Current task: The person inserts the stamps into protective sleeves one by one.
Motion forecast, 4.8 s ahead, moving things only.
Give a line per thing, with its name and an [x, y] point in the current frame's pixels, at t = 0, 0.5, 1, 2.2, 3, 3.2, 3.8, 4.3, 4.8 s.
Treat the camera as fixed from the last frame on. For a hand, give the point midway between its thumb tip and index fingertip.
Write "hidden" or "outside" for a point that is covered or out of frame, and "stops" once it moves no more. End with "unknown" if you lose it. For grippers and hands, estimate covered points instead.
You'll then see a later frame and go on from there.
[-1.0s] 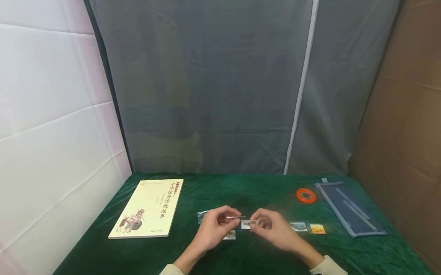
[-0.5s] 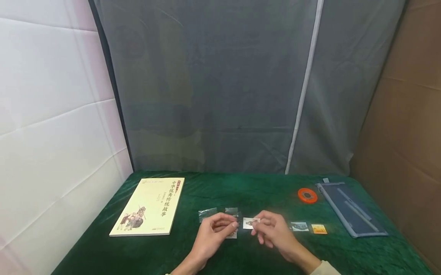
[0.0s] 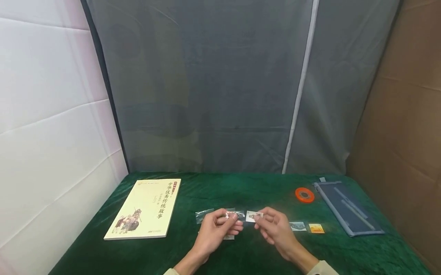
white stamp with dark picture: [254, 217] [252, 216] [253, 216] [251, 217] [249, 222] [247, 220] [245, 221] [243, 222] [242, 224]
clear plastic stamp sleeve: [236, 216] [235, 219] [235, 218] [235, 218] [237, 222] [238, 221] [239, 221] stops
right hand: [245, 216] [245, 219] [246, 218] [245, 219] [241, 222] [242, 220] [241, 219] [240, 221] [239, 224]

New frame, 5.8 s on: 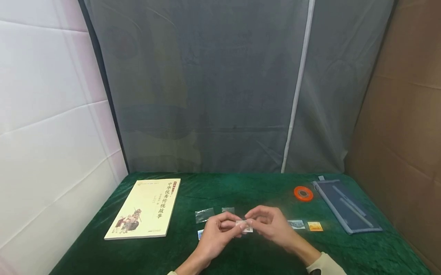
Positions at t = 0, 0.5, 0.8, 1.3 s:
white stamp with dark picture: [244, 226] [253, 224] stops
clear plastic stamp sleeve: [243, 226] [252, 224] stops
left hand: [234, 221] [228, 216] [223, 210] [221, 204]

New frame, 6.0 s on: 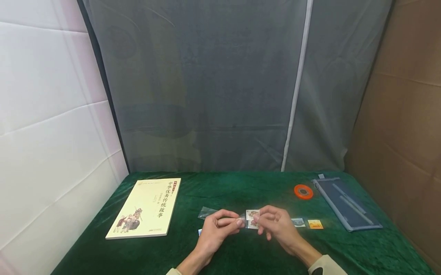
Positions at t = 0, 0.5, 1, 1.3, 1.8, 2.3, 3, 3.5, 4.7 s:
white stamp with orange-brown picture: [253, 215] [251, 219] [251, 221] stops
right hand: [246, 216] [244, 221] [244, 223] [244, 224] [244, 228] [244, 225] stops

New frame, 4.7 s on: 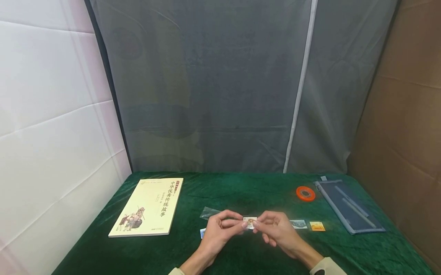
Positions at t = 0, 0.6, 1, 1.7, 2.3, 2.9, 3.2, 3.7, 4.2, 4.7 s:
white stamp with orange-brown picture: [250, 223] [249, 222] [247, 224] [248, 225] [246, 223] [238, 221] [240, 223] stops
left hand: [235, 219] [234, 218] [234, 220] [235, 220] [234, 219] [225, 216] [223, 224] [223, 226] [222, 223] [206, 207]
right hand: [245, 224] [245, 222] [244, 225] [244, 228] [241, 223] [229, 216] [230, 219] [228, 221] [227, 222] [225, 218]

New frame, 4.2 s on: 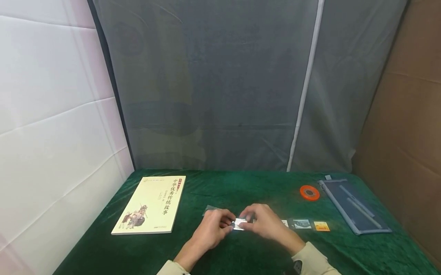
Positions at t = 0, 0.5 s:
left hand: [225, 222] [208, 206]

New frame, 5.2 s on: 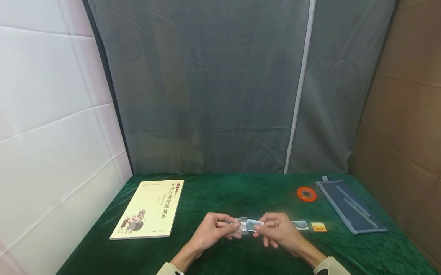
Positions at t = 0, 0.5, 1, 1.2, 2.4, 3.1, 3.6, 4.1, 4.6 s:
blue stamp: [255, 225] [255, 227] [255, 227] [256, 227] [252, 226] [249, 226] [248, 228] stops

